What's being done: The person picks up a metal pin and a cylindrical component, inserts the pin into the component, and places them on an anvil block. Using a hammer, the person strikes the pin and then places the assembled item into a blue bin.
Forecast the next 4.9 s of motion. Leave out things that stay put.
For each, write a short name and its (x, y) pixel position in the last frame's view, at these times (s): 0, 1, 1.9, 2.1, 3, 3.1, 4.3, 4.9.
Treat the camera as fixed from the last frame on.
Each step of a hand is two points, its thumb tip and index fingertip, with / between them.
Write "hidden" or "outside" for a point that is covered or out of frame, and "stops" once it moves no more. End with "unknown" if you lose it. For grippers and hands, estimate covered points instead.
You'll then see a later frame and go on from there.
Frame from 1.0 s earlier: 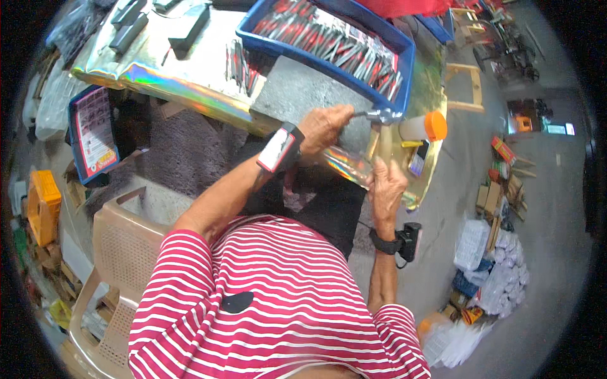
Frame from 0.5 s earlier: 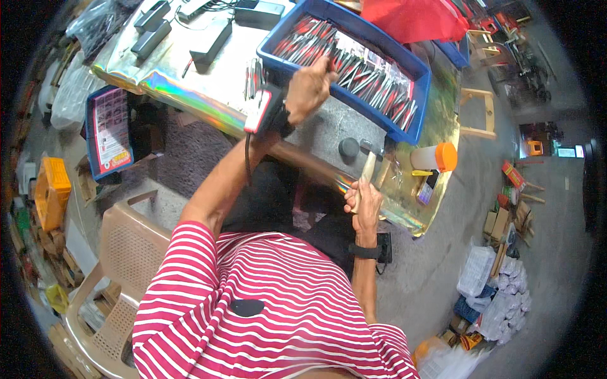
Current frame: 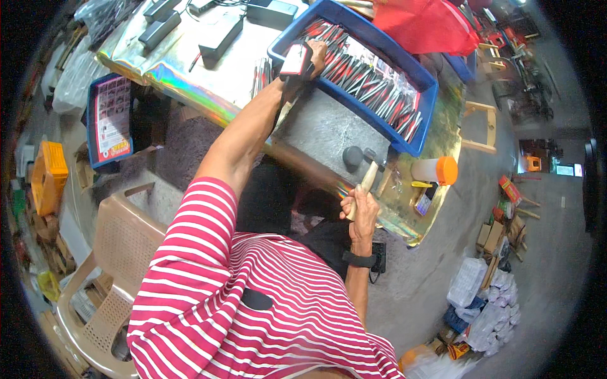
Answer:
wooden-handled hammer: (368, 179) (357, 191) (383, 191) stops
red and grey cylindrical component: hidden hidden (263, 73) (263, 71) (271, 75) (294, 89) (351, 155) (349, 154)
left hand: (323, 54)/(319, 57) (281, 84)/(270, 78) (264, 79)/(261, 70) (263, 77)/(260, 70) (270, 89)/(279, 75) (290, 106)/(297, 94) (354, 155)/(360, 160) (355, 157)/(360, 158)
right hand: (362, 186)/(352, 193) (378, 190)/(358, 195) (401, 197)/(398, 197) (402, 197)/(401, 197) (402, 190)/(402, 195) (403, 192)/(400, 196) (380, 177)/(378, 175) (379, 176)/(376, 177)

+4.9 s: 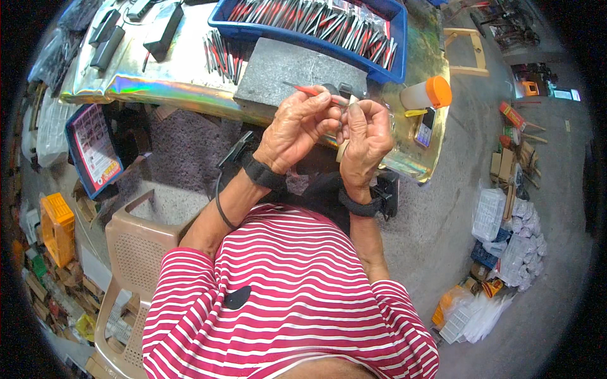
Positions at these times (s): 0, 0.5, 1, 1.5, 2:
wooden-handled hammer: (351, 104) (351, 104) (351, 104) (351, 104) (352, 119)
red and grey cylindrical component: (314, 92) (302, 82) (315, 67) (320, 71) (336, 78)
left hand: (322, 92)/(329, 93) (323, 96)/(324, 91) (323, 80)/(323, 77) (324, 83)/(323, 79) (322, 92)/(331, 80)
right hand: (356, 107)/(353, 109) (342, 111)/(337, 107) (357, 122)/(353, 110) (362, 138)/(357, 133) (347, 130)/(337, 131)

